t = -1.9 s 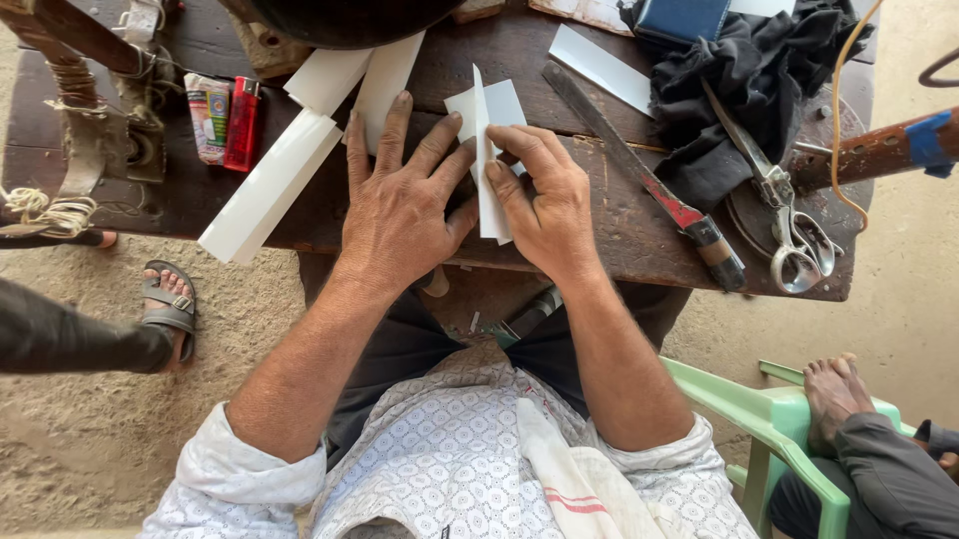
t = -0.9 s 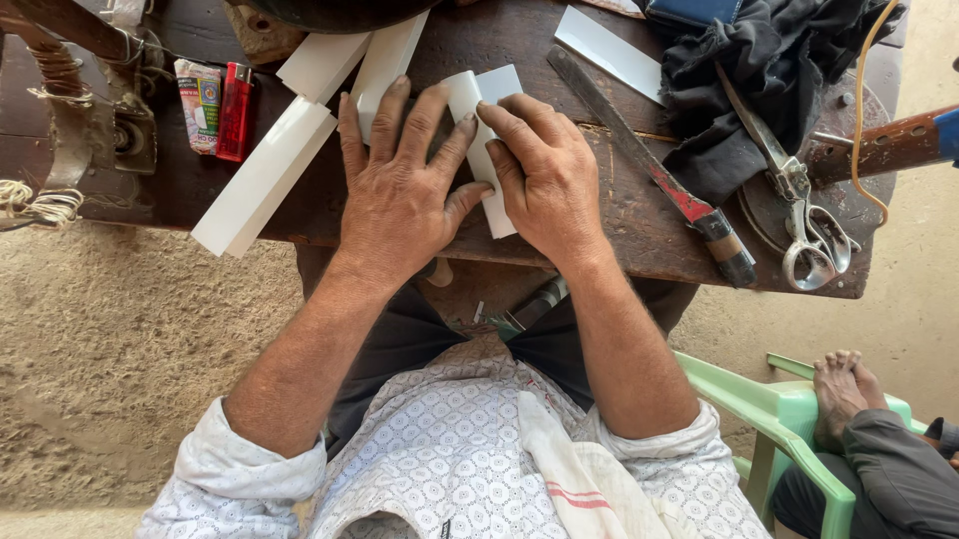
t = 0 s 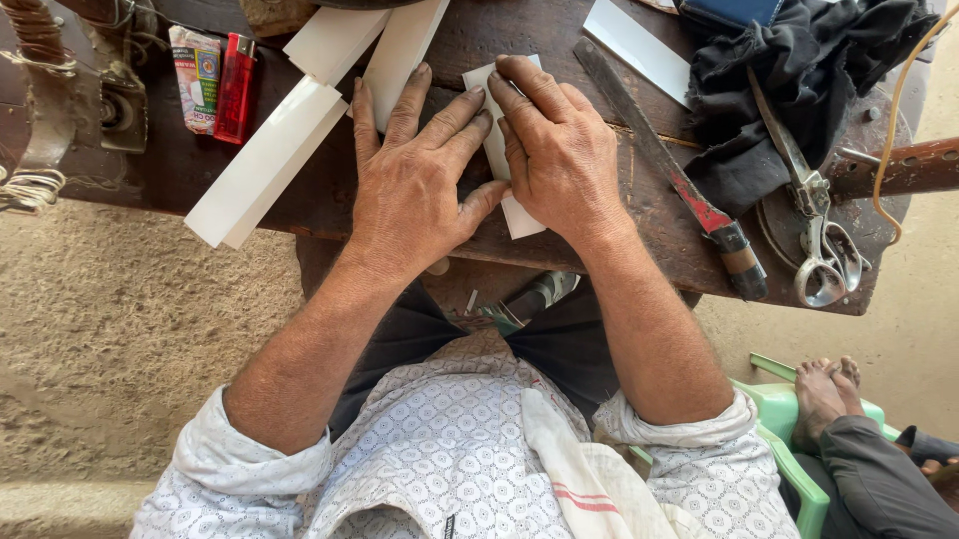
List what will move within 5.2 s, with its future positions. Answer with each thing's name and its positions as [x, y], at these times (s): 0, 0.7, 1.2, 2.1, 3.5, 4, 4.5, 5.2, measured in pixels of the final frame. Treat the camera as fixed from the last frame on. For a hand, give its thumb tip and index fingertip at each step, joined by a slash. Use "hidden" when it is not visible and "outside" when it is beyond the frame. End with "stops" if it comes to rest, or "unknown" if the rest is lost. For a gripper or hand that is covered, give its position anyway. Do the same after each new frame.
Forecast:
white creased insulation strip: [502, 145] [502, 144] [500, 159] [519, 148] stops
long knife with red and black handle: [674, 174] [674, 174] [674, 174] [674, 174] [715, 175] [704, 138] [708, 116] [695, 63]
left hand: [510, 196]/[481, 122] [503, 193]/[481, 124] [497, 191]/[475, 129] [509, 191]/[490, 136] [505, 204]/[522, 142] [507, 196]/[503, 143] [507, 197]/[496, 147] [504, 195]/[496, 139]
right hand: [506, 122]/[496, 75] [505, 123]/[494, 81] [506, 125]/[495, 95] [575, 188]/[582, 171] [536, 200]/[520, 184] [550, 187]/[557, 178] [527, 129]/[546, 122] [535, 62]/[532, 61]

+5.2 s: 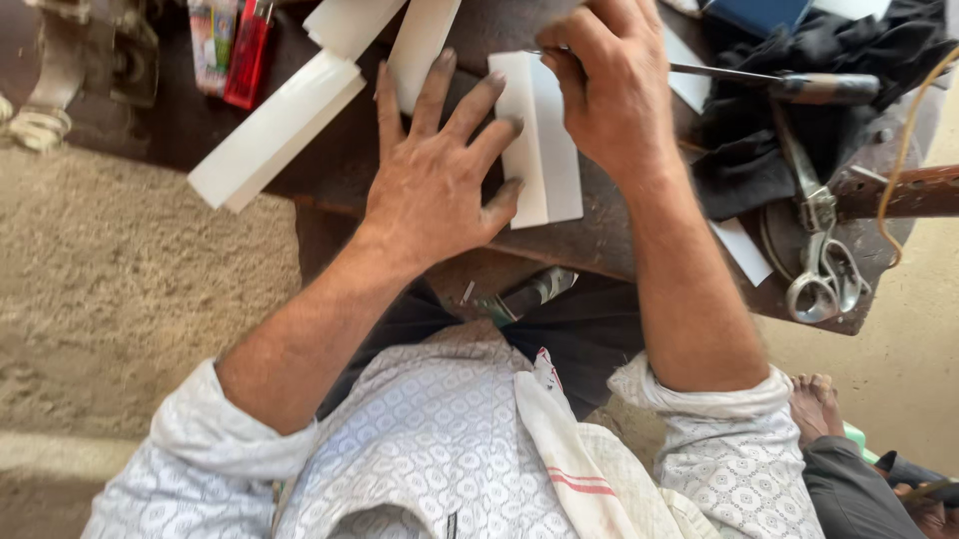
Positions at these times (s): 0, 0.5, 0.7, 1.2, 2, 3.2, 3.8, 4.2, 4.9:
white creased insulation strip: [536, 139] [535, 138] [536, 141] [538, 235] [532, 134] [502, 139] stops
long knife with red and black handle: [712, 72] [715, 145] [719, 189] [800, 122] [774, 130] stops
left hand: [512, 185]/[510, 129] [505, 184]/[497, 137] [518, 189]/[518, 137] [511, 257]/[530, 228] [518, 196]/[513, 104] [505, 188]/[493, 108] [508, 195]/[495, 113] [503, 195]/[491, 118] [513, 197]/[492, 111]
right hand: [555, 56]/[553, 55] [555, 212]/[543, 211] [562, 253]/[550, 243] [644, 111]/[643, 100] [542, 168]/[570, 103] [508, 150]/[508, 109] [509, 138]/[518, 74] [523, 135]/[516, 69] [513, 125]/[508, 71]

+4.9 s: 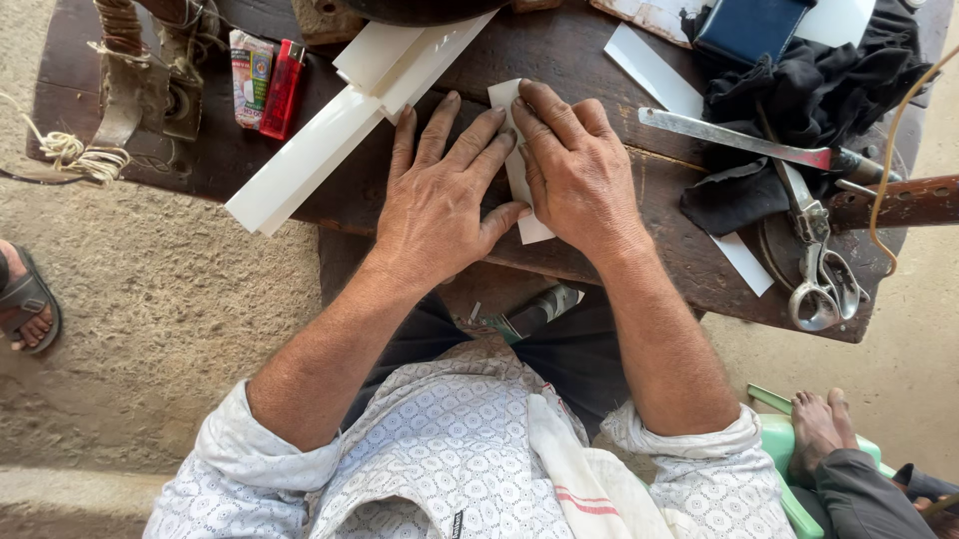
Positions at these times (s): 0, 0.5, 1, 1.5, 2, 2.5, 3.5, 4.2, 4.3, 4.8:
white creased insulation strip: [520, 160] [519, 162] [519, 161] [519, 162] [518, 163] [519, 173] [520, 179] [530, 188] [529, 183] [523, 168]
long knife with red and black handle: [772, 148] [772, 148] [772, 148] [772, 148] [772, 148] [772, 148] [772, 148] [772, 148] [772, 148] [790, 154]
left hand: [528, 217]/[507, 138] [529, 220]/[505, 137] [525, 219]/[506, 136] [526, 217]/[505, 136] [526, 218]/[504, 137] [527, 218]/[505, 141] [519, 222]/[500, 144] [519, 224]/[501, 154] [518, 224]/[501, 156] [539, 220]/[523, 164]

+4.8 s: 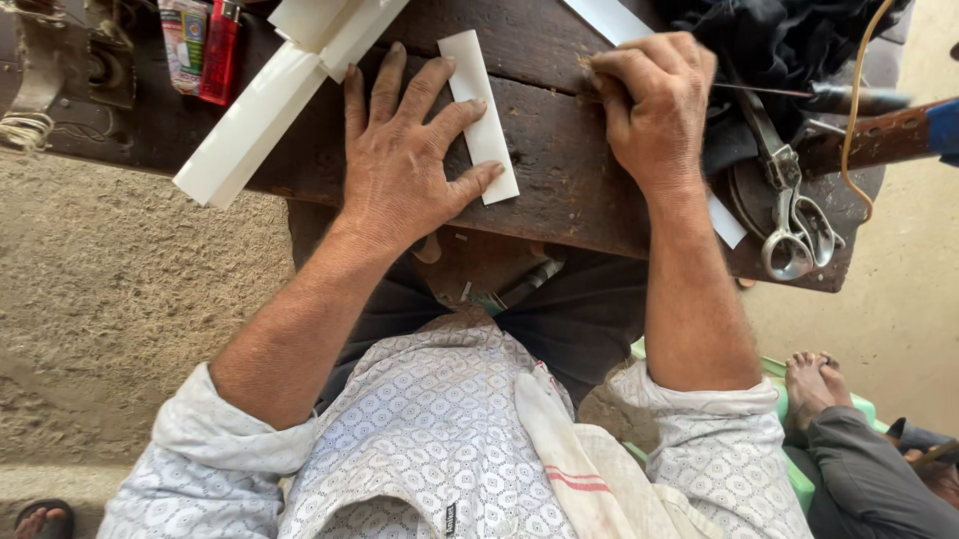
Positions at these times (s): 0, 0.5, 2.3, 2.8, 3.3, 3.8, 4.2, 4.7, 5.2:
white creased insulation strip: [478, 117] [468, 90] [476, 107] [463, 104] [461, 107] [457, 116] [457, 136] [456, 134] [463, 145]
long knife with red and black handle: [749, 88] [677, 131] [663, 52] [656, 67] [648, 81] [650, 146] [691, 109] [688, 130] [674, 138]
left hand: [499, 171]/[478, 113] [486, 174]/[478, 108] [504, 166]/[466, 110] [486, 157]/[452, 40] [451, 149]/[464, 95] [447, 144]/[465, 96] [453, 161]/[487, 130] [433, 171]/[486, 149] [438, 167]/[466, 160]
right hand: [597, 73]/[596, 65] [508, 167]/[512, 152] [483, 67]/[493, 59] unknown

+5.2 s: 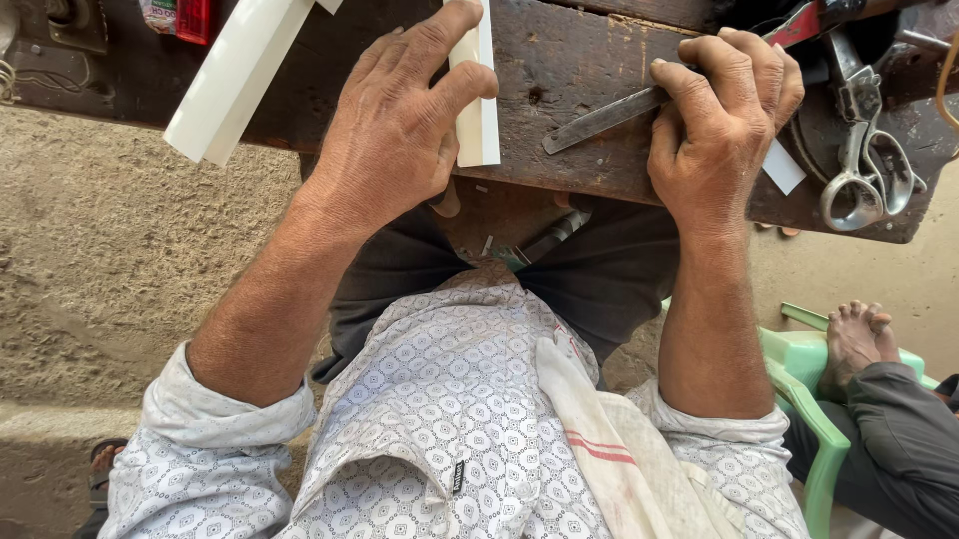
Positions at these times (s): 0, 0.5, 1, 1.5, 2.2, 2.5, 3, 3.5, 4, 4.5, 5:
white creased insulation strip: [475, 72] [473, 72] [468, 45] outside stops
long knife with red and black handle: [727, 63] [724, 63] [731, 46] [728, 45] [748, 42] [746, 55] [749, 54] [741, 58] [732, 64] [744, 62] [744, 62]
wide white folded insulation sheet: hidden hidden hidden outside outside outside outside [543, 67] [474, 111] [521, 168] [517, 170]
left hand: [452, 106]/[482, 96] [454, 115]/[482, 99] [490, 174]/[504, 69] [466, 113]/[443, 19] outside outside outside [504, 90]/[499, 75] [455, 109]/[440, 79] [466, 159]/[461, 132] [502, 195]/[493, 165]
right hand: [680, 108]/[660, 81] [674, 106]/[657, 79] [650, 96]/[646, 74] [648, 91]/[645, 73] [667, 84]/[669, 50] [678, 89]/[682, 50] [689, 81]/[683, 49] [690, 83]/[689, 39] [700, 93]/[697, 40] [541, 213]/[560, 165] [533, 206]/[531, 183]

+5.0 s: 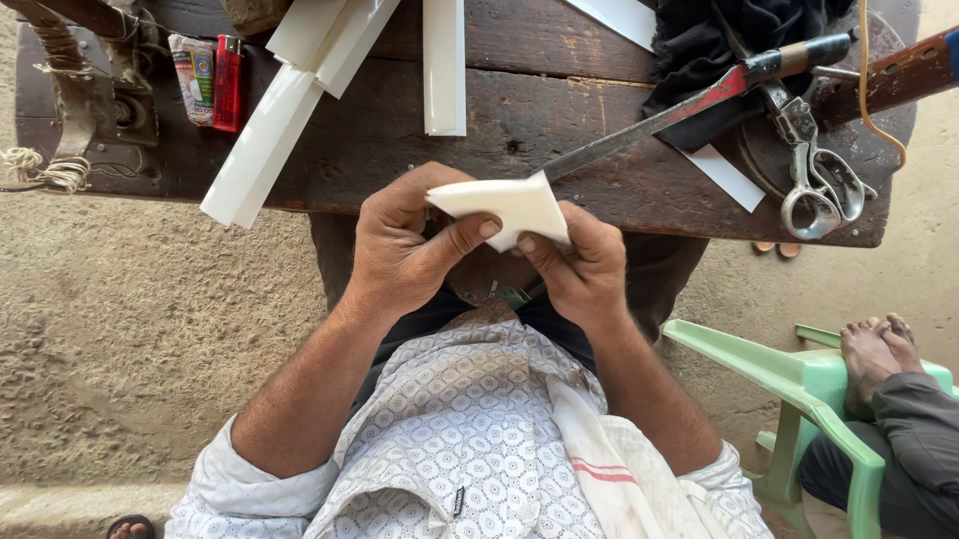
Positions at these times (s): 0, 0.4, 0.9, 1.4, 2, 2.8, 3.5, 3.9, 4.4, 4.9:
white creased insulation strip: [444, 57] [444, 57] [444, 57] [444, 57] [388, 24] [385, 45] stops
long knife with red and black handle: [697, 103] [697, 103] [697, 103] [697, 103] [697, 103] [681, 89] [631, 76] [685, 139] [669, 180] [641, 248]
wide white folded insulation sheet: [506, 210] [488, 215] [478, 210] [518, 178] [438, 125] [450, 179] [457, 167] [457, 160] [448, 167] [489, 158]
left hand: [493, 229]/[483, 204] [473, 210]/[474, 192] [457, 206]/[461, 194] [492, 221]/[510, 201] [405, 166]/[423, 129] [448, 222]/[446, 184] [480, 218]/[499, 134] [479, 218]/[483, 90] [480, 196]/[460, 164] [522, 183]/[510, 146]
right hand: [524, 240]/[520, 220] [528, 246]/[497, 236] [512, 254]/[500, 237] [596, 204]/[602, 175] [654, 175]/[664, 159] [759, 78]/[771, 56] [727, 26]/[707, 12] [804, 133]/[801, 140] [684, 271]/[722, 254] [693, 285]/[699, 274]

